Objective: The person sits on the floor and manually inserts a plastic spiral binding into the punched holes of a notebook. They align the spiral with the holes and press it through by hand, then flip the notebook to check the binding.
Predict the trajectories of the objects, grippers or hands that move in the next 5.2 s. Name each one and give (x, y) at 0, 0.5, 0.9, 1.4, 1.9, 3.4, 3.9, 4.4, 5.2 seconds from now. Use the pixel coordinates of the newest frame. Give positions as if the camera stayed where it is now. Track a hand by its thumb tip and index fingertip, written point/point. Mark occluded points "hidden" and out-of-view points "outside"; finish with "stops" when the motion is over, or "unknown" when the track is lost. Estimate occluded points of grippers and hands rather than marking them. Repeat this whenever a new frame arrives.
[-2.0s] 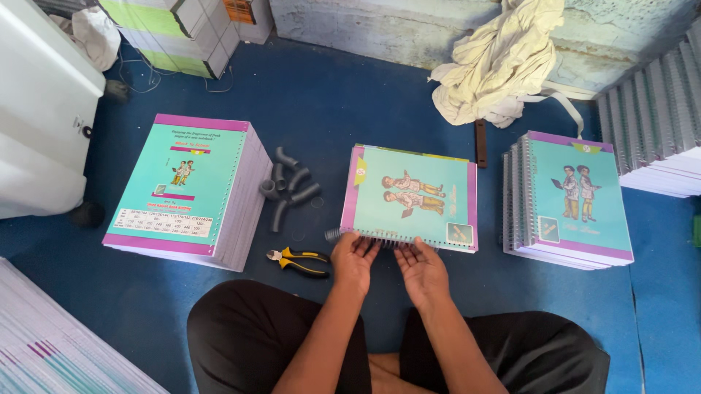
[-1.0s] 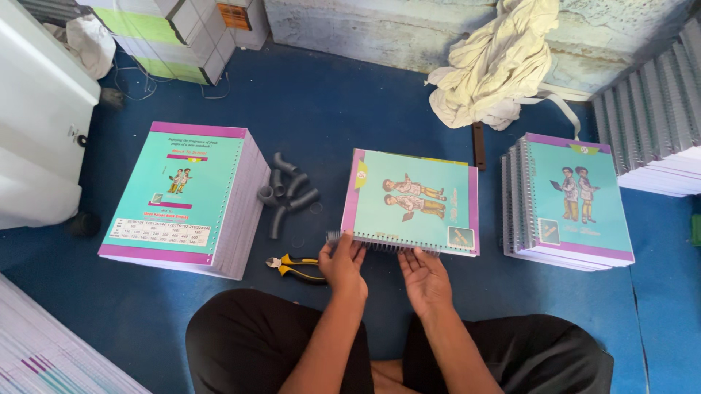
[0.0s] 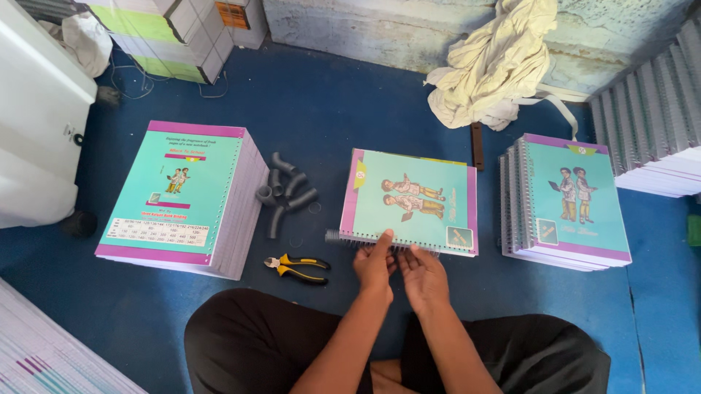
left hand: (389, 232)/(381, 244) (369, 239)/(367, 235) (372, 226)/(370, 236) (367, 222)/(368, 230) (342, 234)/(336, 229) (374, 238)/(370, 233) (376, 222)/(377, 235) (373, 228)/(367, 238) (366, 234)/(360, 228)
right hand: (416, 247)/(418, 240) (424, 232)/(416, 246) (419, 241)/(416, 236) (418, 241)/(418, 237) (416, 242)/(416, 237) (419, 232)/(413, 241) (413, 240)/(412, 241) (432, 234)/(416, 238) (447, 239)/(427, 253)

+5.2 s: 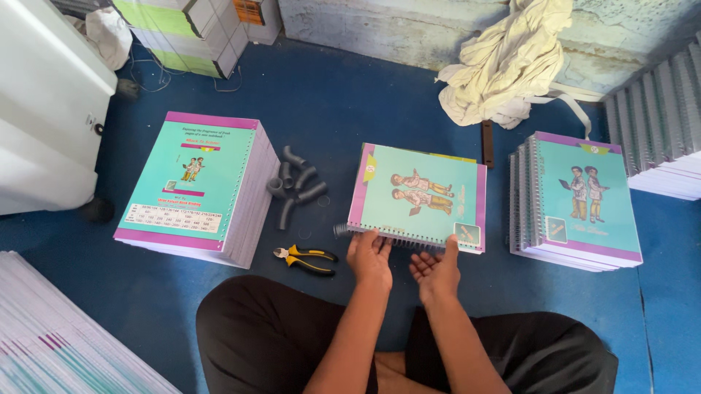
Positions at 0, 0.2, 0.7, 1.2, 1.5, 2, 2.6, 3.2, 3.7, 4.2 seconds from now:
left hand: (374, 230)/(368, 225) (378, 224)/(372, 228) (375, 228)/(372, 225) (377, 223)/(377, 221) (376, 215)/(377, 222) (375, 226)/(366, 231) (357, 232)/(343, 231) (353, 223)/(348, 227) (359, 220)/(351, 228) (354, 225)/(346, 224)
right hand: (455, 238)/(434, 252) (449, 240)/(434, 238) (435, 240)/(431, 238) (438, 240)/(435, 235) (438, 239)/(434, 236) stops

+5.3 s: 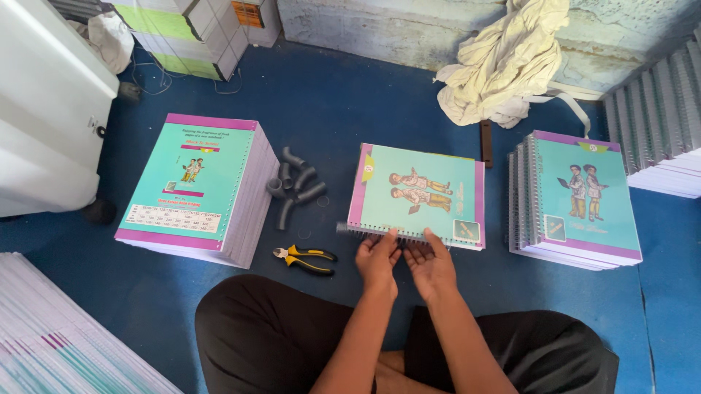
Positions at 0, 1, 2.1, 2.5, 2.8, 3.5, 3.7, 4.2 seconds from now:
left hand: (393, 232)/(383, 233) (390, 217)/(390, 229) (363, 222)/(365, 219) (370, 218)/(366, 227) (366, 217)/(366, 219) (365, 227)/(363, 224) (367, 216)/(366, 226) (366, 224)/(366, 220)
right hand: (428, 234)/(424, 234) (421, 239)/(425, 233) (422, 227)/(419, 238) (435, 226)/(426, 230) (458, 237)/(443, 236) (459, 231)/(436, 245) (460, 236)/(447, 233) (459, 228)/(443, 244)

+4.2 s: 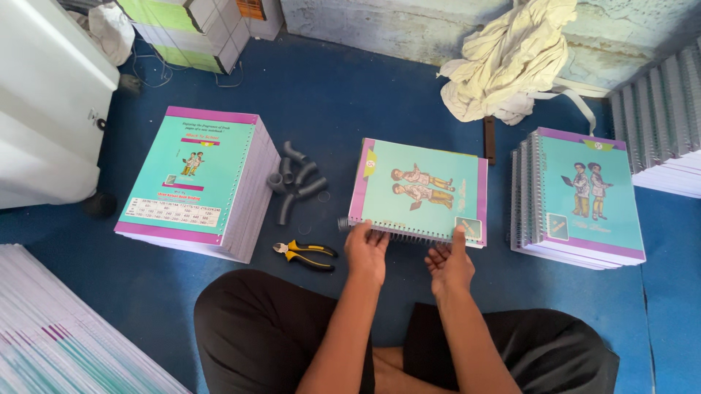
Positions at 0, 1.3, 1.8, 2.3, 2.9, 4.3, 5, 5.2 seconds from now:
left hand: (366, 221)/(367, 216) (379, 210)/(379, 220) (371, 222)/(368, 215) (362, 213)/(367, 219) (364, 208)/(366, 223) (373, 223)/(368, 217) (383, 218)/(382, 218) (397, 228)/(389, 228)
right hand: (460, 226)/(443, 242) (412, 236)/(414, 227) (420, 221)/(411, 232) (416, 230)/(416, 229) (419, 231)/(417, 228) (427, 221)/(415, 238) (425, 233)/(424, 235) (429, 226)/(421, 237)

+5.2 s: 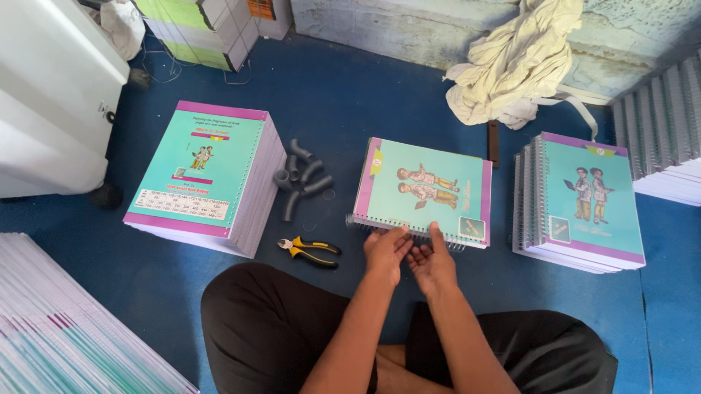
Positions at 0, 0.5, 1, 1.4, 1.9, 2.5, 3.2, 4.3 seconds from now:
left hand: (403, 227)/(395, 226) (402, 220)/(397, 223) (401, 223)/(395, 224) (391, 219)/(394, 224) (383, 212)/(380, 223) (376, 219)/(376, 220) (373, 219)/(371, 215) (380, 207)/(379, 221)
right hand: (435, 225)/(426, 236) (471, 234)/(452, 233) (457, 233)/(447, 229) (445, 230)/(440, 235) (433, 235)/(436, 226) (446, 225)/(429, 230) (439, 220)/(429, 237) (452, 227)/(437, 230)

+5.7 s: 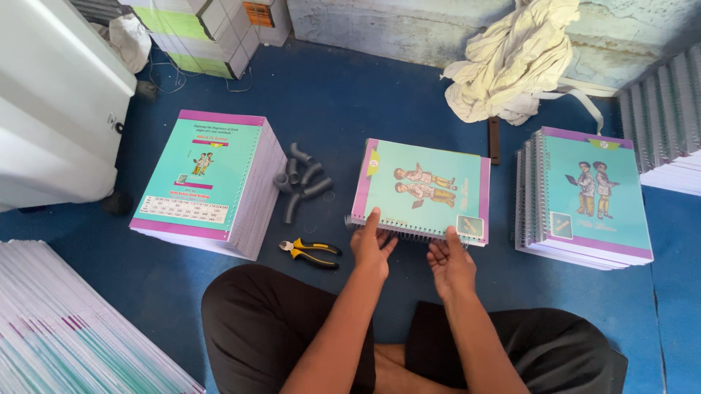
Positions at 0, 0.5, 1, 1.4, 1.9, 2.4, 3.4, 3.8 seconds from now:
right hand: (451, 229)/(444, 238) (433, 235)/(433, 227) (440, 222)/(427, 239) (421, 235)/(426, 226) (432, 220)/(417, 232) (416, 226)/(417, 231) (428, 231)/(423, 238) (440, 240)/(435, 236)

